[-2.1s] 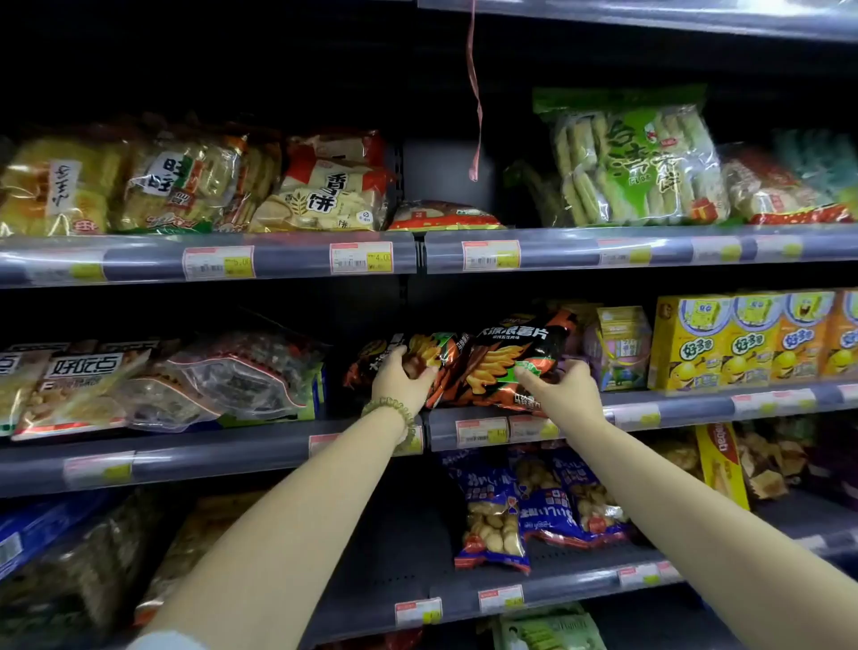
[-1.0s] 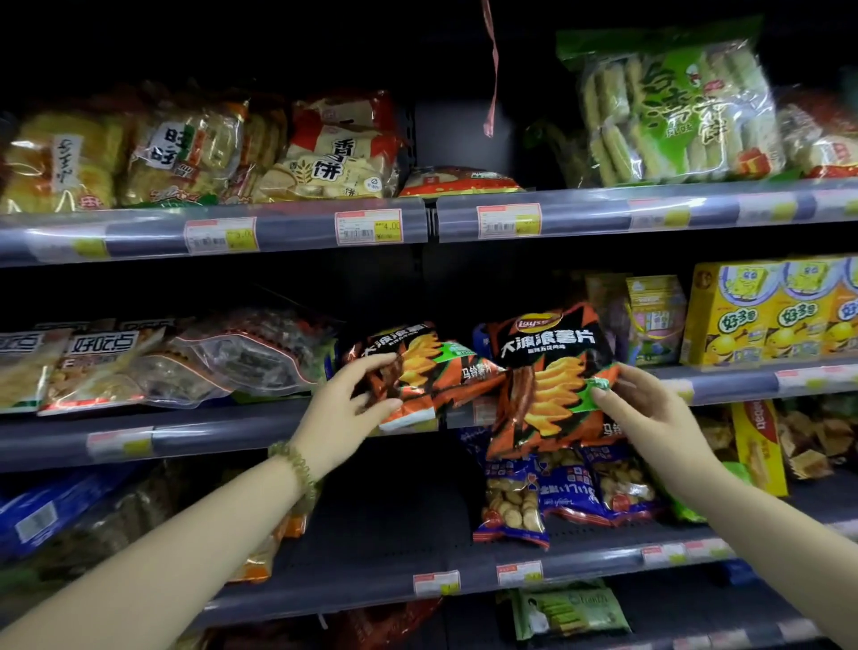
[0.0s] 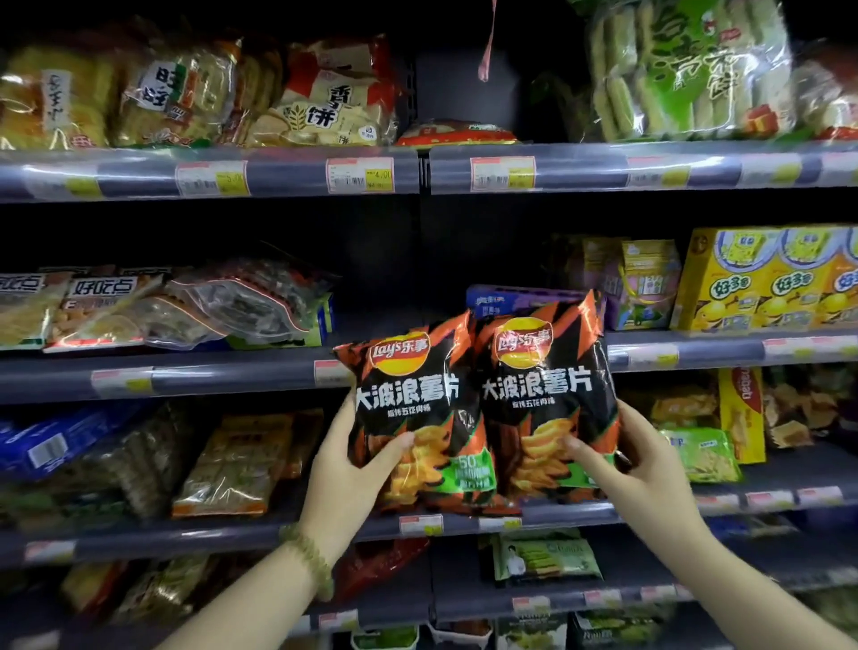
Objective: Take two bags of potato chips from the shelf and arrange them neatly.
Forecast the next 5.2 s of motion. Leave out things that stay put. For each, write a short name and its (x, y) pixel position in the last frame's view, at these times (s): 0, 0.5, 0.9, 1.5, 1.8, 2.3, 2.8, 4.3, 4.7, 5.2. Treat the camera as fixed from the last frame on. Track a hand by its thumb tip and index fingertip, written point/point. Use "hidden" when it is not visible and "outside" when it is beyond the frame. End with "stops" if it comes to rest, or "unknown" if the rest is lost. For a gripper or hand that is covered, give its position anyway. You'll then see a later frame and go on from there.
black and orange Lay's chip bag with green 50% label: (416, 413) outside outside outside outside outside outside outside outside outside
black and orange Lay's chip bag: (547, 399) (361, 513) outside outside outside outside outside outside outside outside
left hand: (411, 435)/(373, 379) outside/(92, 636) outside outside outside outside outside outside outside outside
right hand: (567, 440)/(579, 397) (385, 566)/(385, 516) outside outside outside outside outside outside outside outside

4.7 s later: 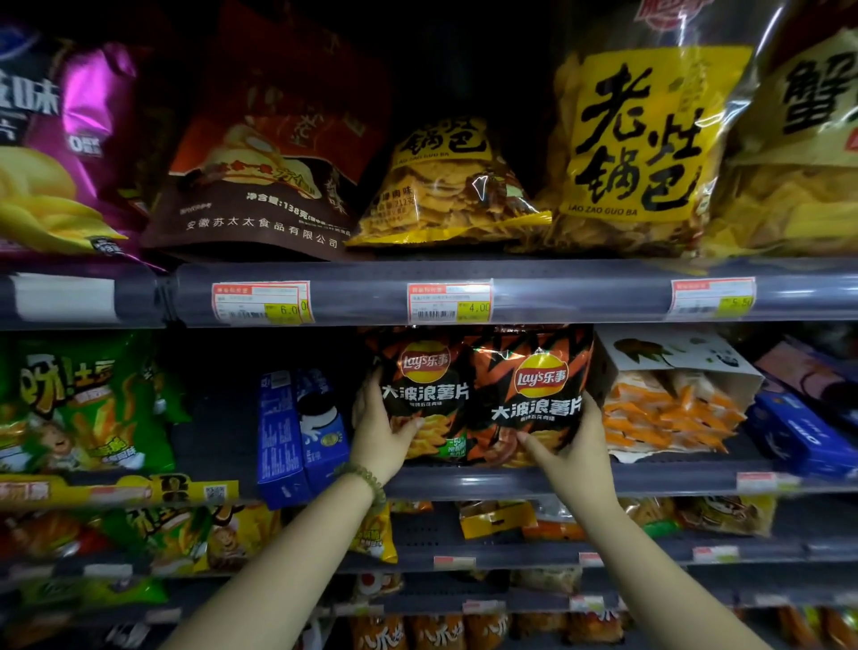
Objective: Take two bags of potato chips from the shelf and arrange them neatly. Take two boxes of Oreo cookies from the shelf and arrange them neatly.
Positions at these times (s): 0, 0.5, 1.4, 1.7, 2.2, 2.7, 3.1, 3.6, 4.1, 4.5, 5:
blue Oreo box: (280, 438) (280, 438) (280, 438) (280, 438) (286, 437) (277, 434) (272, 456) (271, 478) (324, 487) (534, 529) outside
blue Oreo box: (322, 426) (322, 426) (322, 426) (322, 426) (316, 420) (324, 433) (308, 441) (340, 482) (456, 501) (754, 604) outside
left hand: (422, 418)/(377, 364) (397, 417)/(360, 370) (402, 413)/(358, 358) (295, 428)/(281, 392) (276, 453)/(260, 431) (278, 479)/(259, 456) (268, 486)/(252, 459) (253, 528)/(235, 488) (303, 548)/(290, 499) (572, 643)/(535, 551) outside
right hand: (518, 434)/(576, 387) (539, 433)/(589, 390) (538, 426)/(604, 376) (460, 434)/(484, 387) (306, 427)/(323, 397) (314, 472)/(352, 433) (305, 496)/(321, 451) (331, 521)/(339, 517) (491, 565)/(491, 496) outside/(836, 638) outside

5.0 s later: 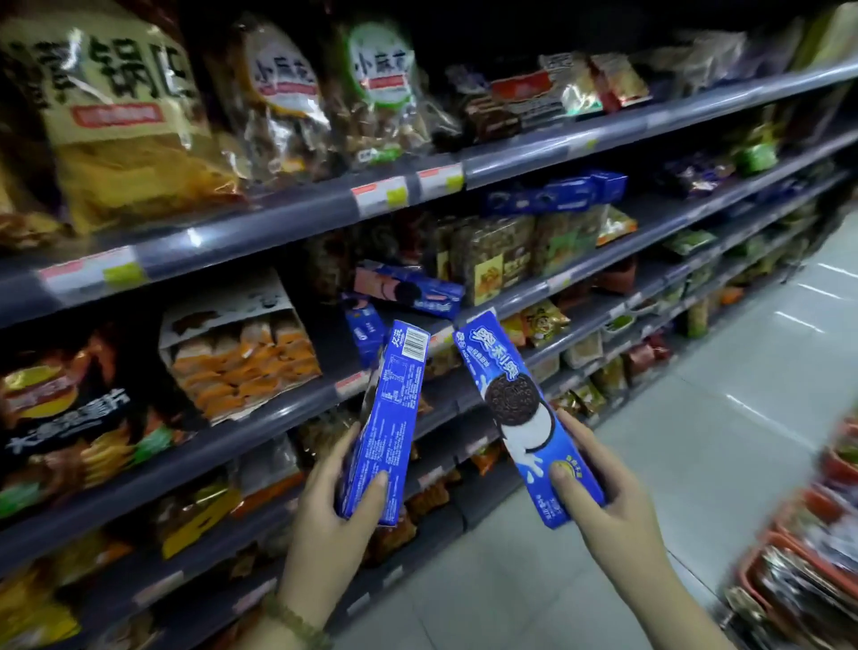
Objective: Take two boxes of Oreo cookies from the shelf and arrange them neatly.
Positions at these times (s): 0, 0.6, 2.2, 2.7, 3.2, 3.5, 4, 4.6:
blue Oreo box: (386, 421) (612, 284) (793, 120) (802, 61) (767, 35) (761, 46) (751, 55) (726, 64)
blue Oreo box: (526, 415) (729, 283) hidden (841, 48) (800, 42) (769, 63) (745, 80) (745, 79)
left hand: (387, 476)/(360, 424) (605, 306)/(591, 281) (798, 133)/(782, 116) (820, 70)/(799, 53) (775, 39)/(771, 22) (767, 48)/(766, 31) (757, 60)/(753, 42) (731, 66)/(728, 44)
right hand: (551, 472)/(553, 421) (737, 326)/(751, 290) unknown

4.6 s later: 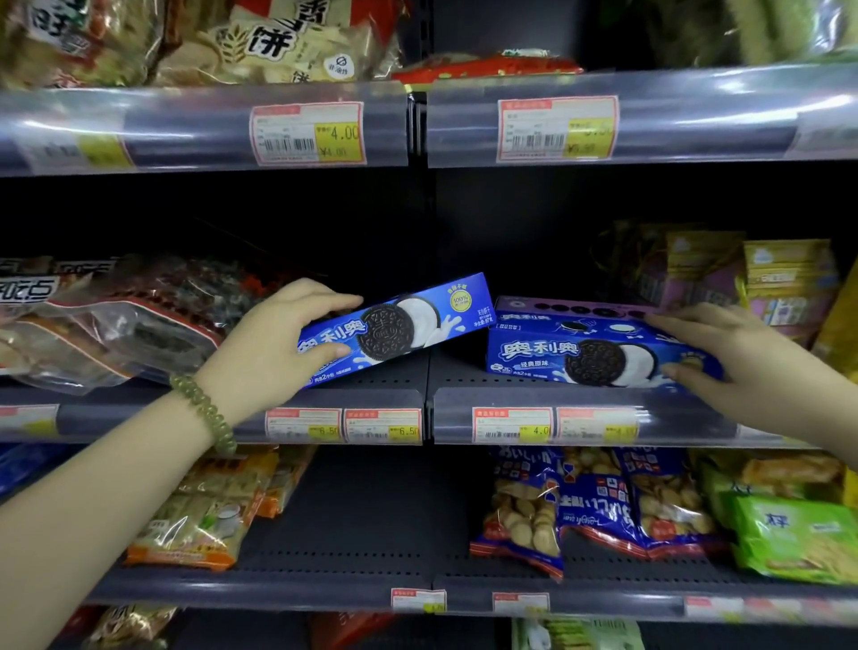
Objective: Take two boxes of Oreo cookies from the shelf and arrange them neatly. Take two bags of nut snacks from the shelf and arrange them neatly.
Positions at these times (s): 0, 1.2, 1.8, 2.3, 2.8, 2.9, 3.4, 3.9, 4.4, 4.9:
blue Oreo box: (391, 330) (394, 356) (384, 353) stops
blue Oreo box: (603, 355) (596, 362) (604, 362) (606, 363) (568, 339) stops
left hand: (344, 343)/(356, 292) (390, 364)/(417, 323) (437, 378)/(451, 321) (434, 397)/(448, 327) (442, 390)/(447, 332) (445, 407)/(453, 344) (413, 448)/(404, 388) (77, 487)/(85, 421) outside (54, 330)/(54, 281)
right hand: (669, 374)/(652, 317) (653, 366)/(635, 314) (593, 322)/(574, 316) (604, 315)/(579, 314) (601, 338)/(587, 325) (603, 364)/(585, 335) (586, 423)/(566, 383) (326, 422)/(320, 397) (204, 271)/(219, 277) (144, 334)/(254, 295)

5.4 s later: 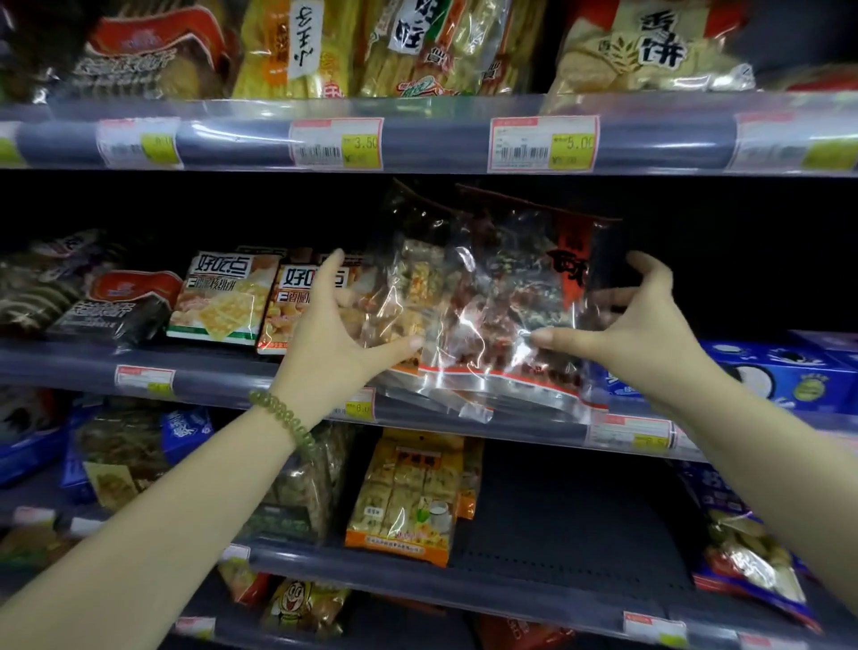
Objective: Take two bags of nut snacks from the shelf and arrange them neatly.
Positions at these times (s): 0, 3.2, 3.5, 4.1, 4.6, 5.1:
clear bag of peanut brittle with orange label: (416, 306) outside outside outside outside outside
clear bag of dark sesame brittle with red label: (520, 302) outside outside outside outside outside
left hand: (424, 343)/(345, 249) outside outside outside outside outside
right hand: (537, 331)/(623, 246) outside outside outside outside outside

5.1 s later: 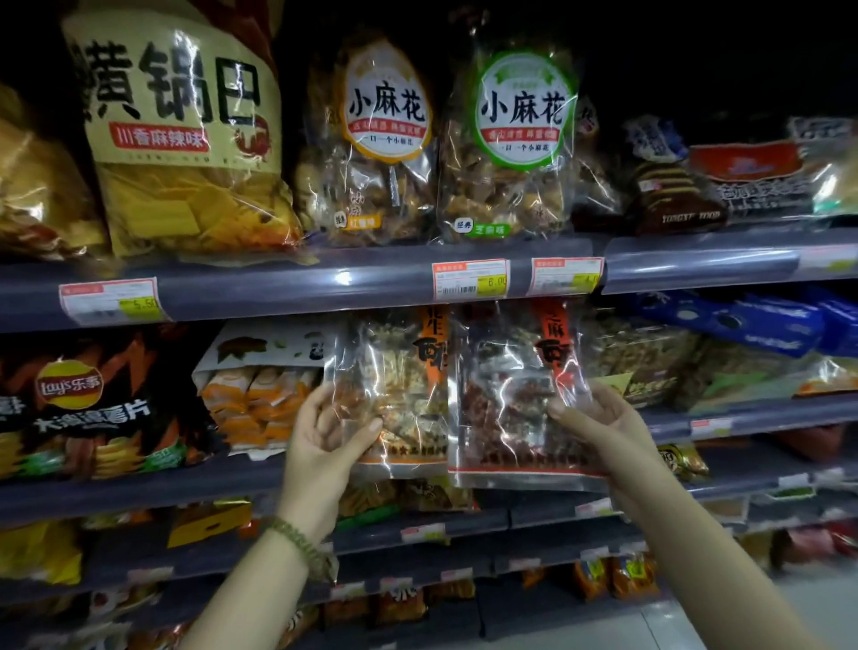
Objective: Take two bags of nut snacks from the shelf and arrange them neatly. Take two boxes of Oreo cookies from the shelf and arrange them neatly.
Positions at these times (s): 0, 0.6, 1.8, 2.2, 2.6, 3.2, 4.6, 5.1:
clear bag of peanut brittle with orange label: (395, 386) (311, 377) (221, 373) (222, 376) (210, 379) stops
clear bag of dark sesame brittle with red label: (523, 391) (426, 374) (319, 357) stops
blue Oreo box with white logo on its end: (426, 408) (426, 408) (426, 408) (426, 408) (426, 408) (427, 393) (557, 356) (604, 329)
blue and pink Oreo box: (525, 364) (525, 364) (525, 364) (525, 364) (525, 364) (480, 355) (660, 356) (694, 343)
left hand: (382, 428)/(344, 380) (314, 392)/(267, 353) (236, 384)/(194, 343) (234, 378)/(181, 336) (295, 401)/(261, 354) (456, 417)/(423, 383) (584, 388)/(550, 345) (654, 343)/(600, 305)
right hand: (545, 407)/(561, 381) (448, 365)/(467, 349) (328, 335)/(348, 331) (336, 323)/(352, 322) (372, 330)/(381, 322) (495, 394)/(509, 360) (658, 372)/(687, 344) (673, 352)/(697, 314)

